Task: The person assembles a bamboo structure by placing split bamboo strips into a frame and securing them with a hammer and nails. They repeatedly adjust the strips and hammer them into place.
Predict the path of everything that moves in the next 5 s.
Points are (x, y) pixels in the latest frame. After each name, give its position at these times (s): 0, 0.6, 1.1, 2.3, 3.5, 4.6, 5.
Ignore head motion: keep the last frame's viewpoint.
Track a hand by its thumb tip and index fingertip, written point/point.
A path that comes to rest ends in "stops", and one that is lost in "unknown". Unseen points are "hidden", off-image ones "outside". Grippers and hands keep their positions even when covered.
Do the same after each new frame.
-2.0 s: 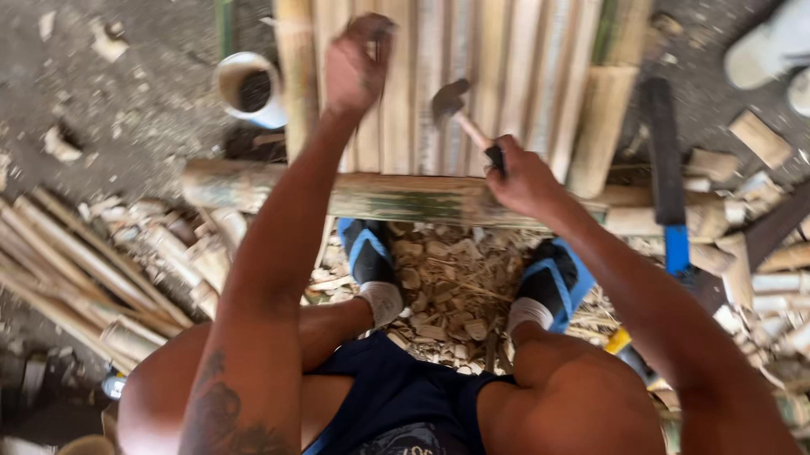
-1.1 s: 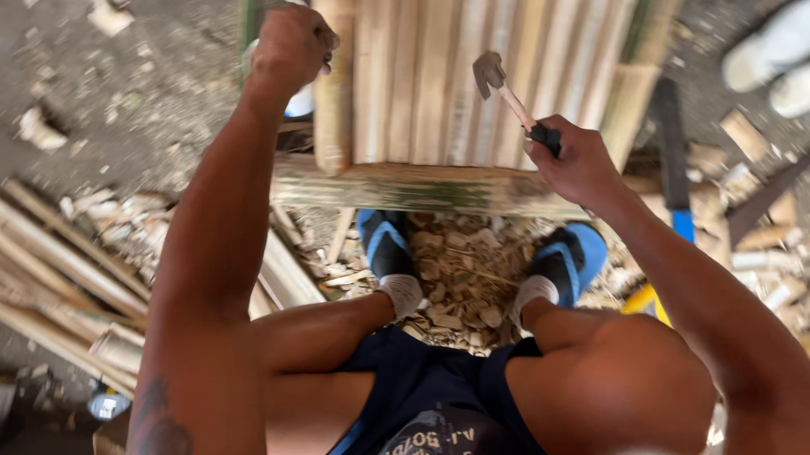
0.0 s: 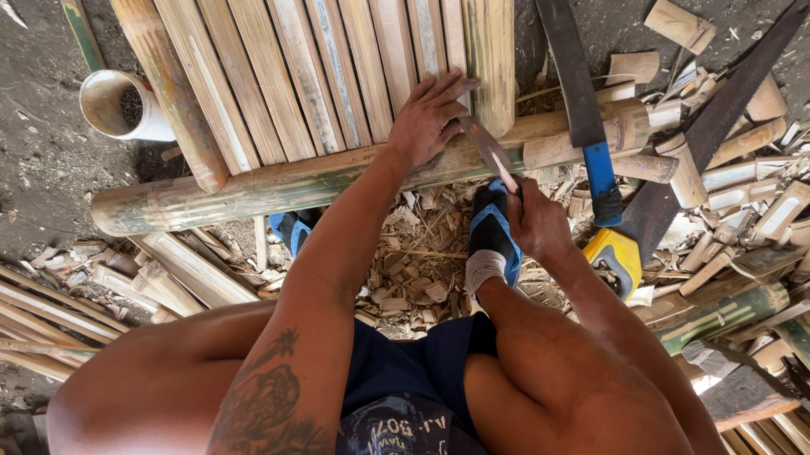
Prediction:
claw hammer: (496, 162) (521, 185) (521, 187) (482, 133) (316, 69) outside outside
left hand: (463, 129)/(467, 123) (459, 118)/(479, 89) (462, 117)/(477, 85) (399, 97)/(438, 58) (109, 82)/(103, 68) outside outside
right hand: (514, 197)/(517, 185) (525, 215)/(526, 198) (519, 209)/(518, 196) (486, 163)/(497, 151) (337, 92)/(348, 89) outside outside

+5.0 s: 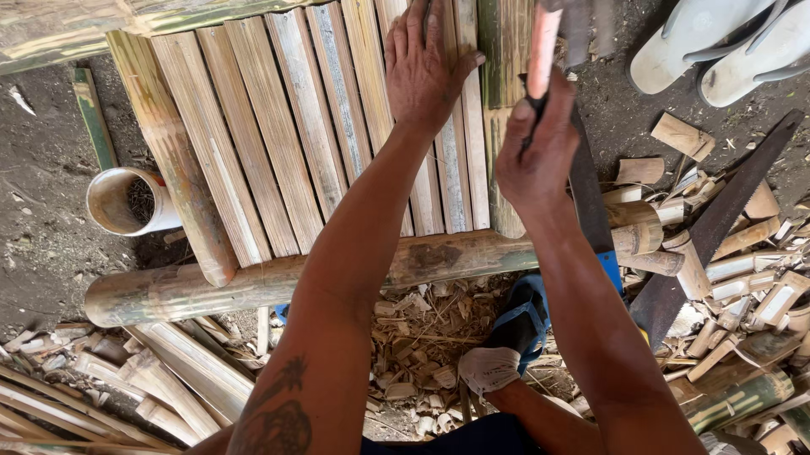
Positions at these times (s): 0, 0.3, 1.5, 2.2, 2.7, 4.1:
claw hammer: (544, 51) (550, 56) (374, 151) (328, 160) (360, 156) (517, 183)
left hand: (486, 60)/outside (486, 54)/outside (303, 194)/(297, 160) (143, 205)/(135, 197) (127, 174)/(136, 179) (494, 182)/(461, 94)
right hand: (530, 102)/(538, 71) (528, 105)/(531, 74) (381, 192)/(383, 178) (340, 187)/(349, 179) (364, 184)/(372, 181) (520, 220)/(520, 213)

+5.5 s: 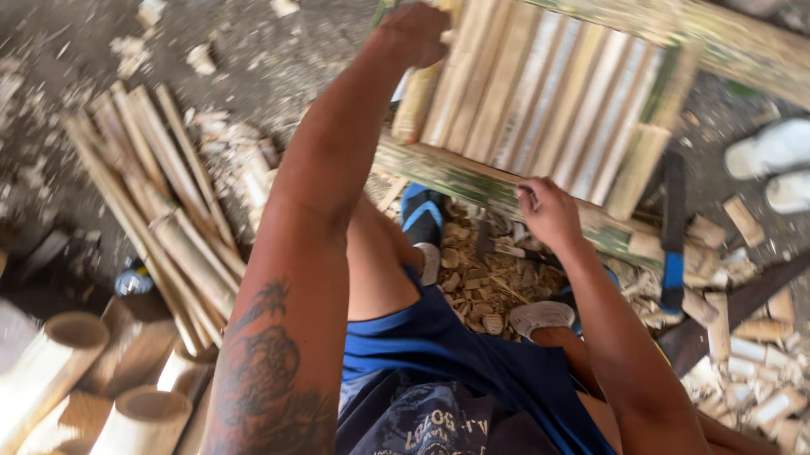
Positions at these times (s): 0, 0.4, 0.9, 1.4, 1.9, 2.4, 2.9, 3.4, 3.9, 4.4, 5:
blue-handled machete: (673, 227) (673, 227) (673, 227) (673, 227) (673, 227) (673, 227) (673, 227) (673, 227) (671, 239) (683, 237) (693, 247)
pale split bamboo strip: (355, 172) (355, 172) (355, 172) (274, 210) (239, 229) (265, 147) stops
tan split bamboo strip: hidden hidden (197, 301) (197, 301) (197, 301) (202, 264) (230, 93) (507, 156) (478, 226) (582, 125) (608, 85)
left hand: (445, 56)/(448, 28) (346, 121)/(340, 107) (319, 235)/(313, 231) (266, 195)/(256, 173) (236, 177)/(243, 167) (287, 246)/(271, 217) (268, 49)/(263, 38) (497, 117)/(478, 90) (399, 168)/(363, 172) (496, 77)/(488, 67) (510, 60)/(497, 55)
right hand: (520, 195)/(520, 189) (396, 142)/(391, 139) (401, 176)/(402, 172) (405, 169)/(410, 167) (414, 174)/(419, 170) (418, 177)/(420, 172) (481, 170)/(482, 168) (587, 228)/(587, 221) (663, 287)/(704, 279) (641, 277)/(654, 291) (645, 283)/(656, 295)

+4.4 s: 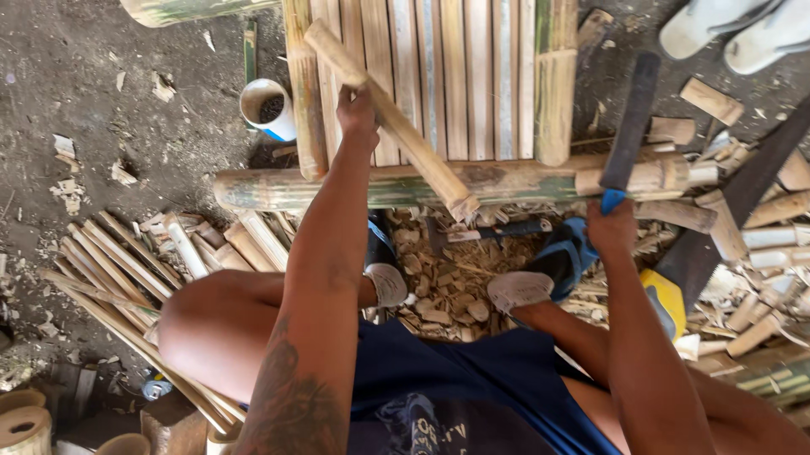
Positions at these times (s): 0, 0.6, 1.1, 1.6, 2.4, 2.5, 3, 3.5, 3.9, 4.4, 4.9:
blue-handled machete: (628, 139) (638, 140) (667, 158) (793, 195) (681, 168) (727, 184) (648, 154) (450, 111) (434, 110) (471, 104) (489, 164)
tan split bamboo strip: (390, 120) (406, 67) (527, 190) (655, 204) (595, 154) (595, 148) (646, 159) (363, 77) (308, 69) (327, 81) (338, 81)
left hand: (362, 85)/(355, 79) (373, 61)/(362, 62) (543, 159)/(538, 138) (569, 236)/(569, 220) (558, 170)/(593, 156) (560, 177)/(598, 161) (552, 168)/(572, 144) (360, 80)/(341, 47) (369, 107)/(391, 96) (382, 106)/(400, 98) (386, 103)/(402, 98)
right hand: (592, 201)/(614, 208) (599, 205)/(616, 212) (617, 211)/(636, 208) (688, 236)/(711, 235) (655, 224)/(669, 226) (695, 227)/(708, 225) (625, 221)/(637, 222) (447, 184)/(456, 180) (430, 177)/(439, 169) (435, 178)/(442, 172) (520, 181)/(529, 179)

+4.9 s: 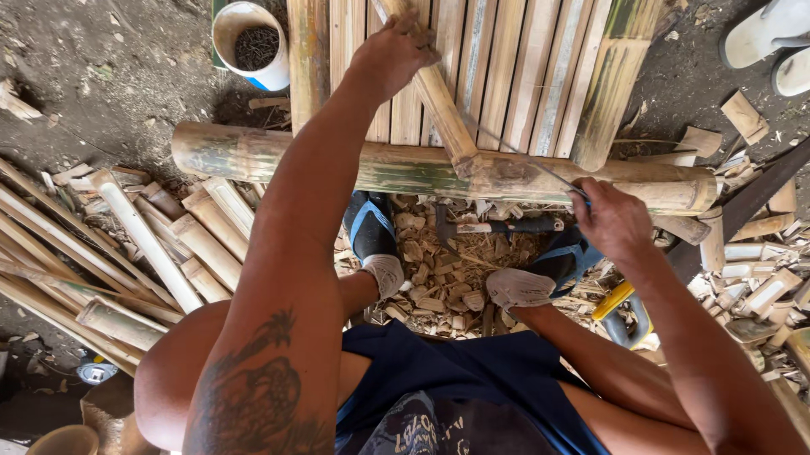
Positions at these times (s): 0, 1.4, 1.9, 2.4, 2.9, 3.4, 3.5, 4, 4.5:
blue-handled machete: (532, 161) (641, 190) (768, 190) outside (799, 195) (756, 217) (754, 214) (782, 193) (729, 195)
tan split bamboo strip: (427, 76) (429, 78) (604, 212) (601, 208) (676, 213) (653, 202) (653, 203) (669, 190) (595, 219)
left hand: (414, 62)/(435, 57) (412, 69)/(443, 55) (581, 236)/(571, 208) (565, 233)/(563, 205) (622, 242)/(635, 213) (619, 233)/(623, 208) (624, 221)/(628, 192) (639, 208)/(647, 183) (611, 221)/(616, 203)
right hand: (572, 192)/(581, 190) (676, 215)/(684, 204) (670, 251)/(705, 248) (688, 245)/(716, 240) (711, 247)/(748, 242) (694, 235)/(729, 229) (704, 232)/(738, 224) (724, 217)/(751, 210) (676, 231)/(702, 222)

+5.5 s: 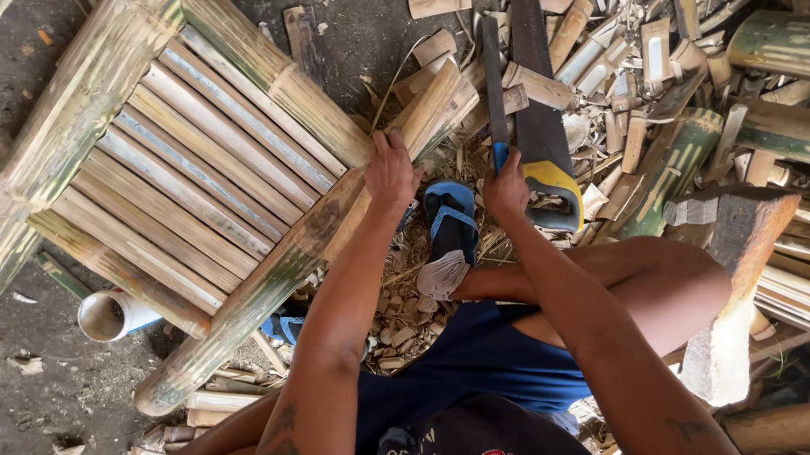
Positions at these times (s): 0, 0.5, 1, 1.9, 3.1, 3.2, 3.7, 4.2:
blue-handled machete: (495, 101) (480, 117) (501, 142) stops
tan split bamboo strip: (392, 158) (420, 85) (471, 182) (423, 188) (411, 178) (411, 177) (393, 266) (386, 245)
thick orange-brown wooden block: (740, 284) (740, 284) (740, 284) (788, 276) (508, 70) stops
left hand: (412, 171)/(391, 139) (410, 130)/(391, 75) (502, 193)/(496, 154) (473, 223)/(475, 187) (411, 196)/(407, 170) (406, 202)/(405, 181) (479, 225)/(479, 187) (351, 203)/(334, 192)
right hand: (489, 169)/(509, 150) (480, 191)/(501, 161) (717, 174)/(738, 158) (683, 246)/(774, 219) (506, 182)/(506, 170) (509, 194)/(518, 182) (494, 215)/(489, 207) (391, 268)/(366, 267)

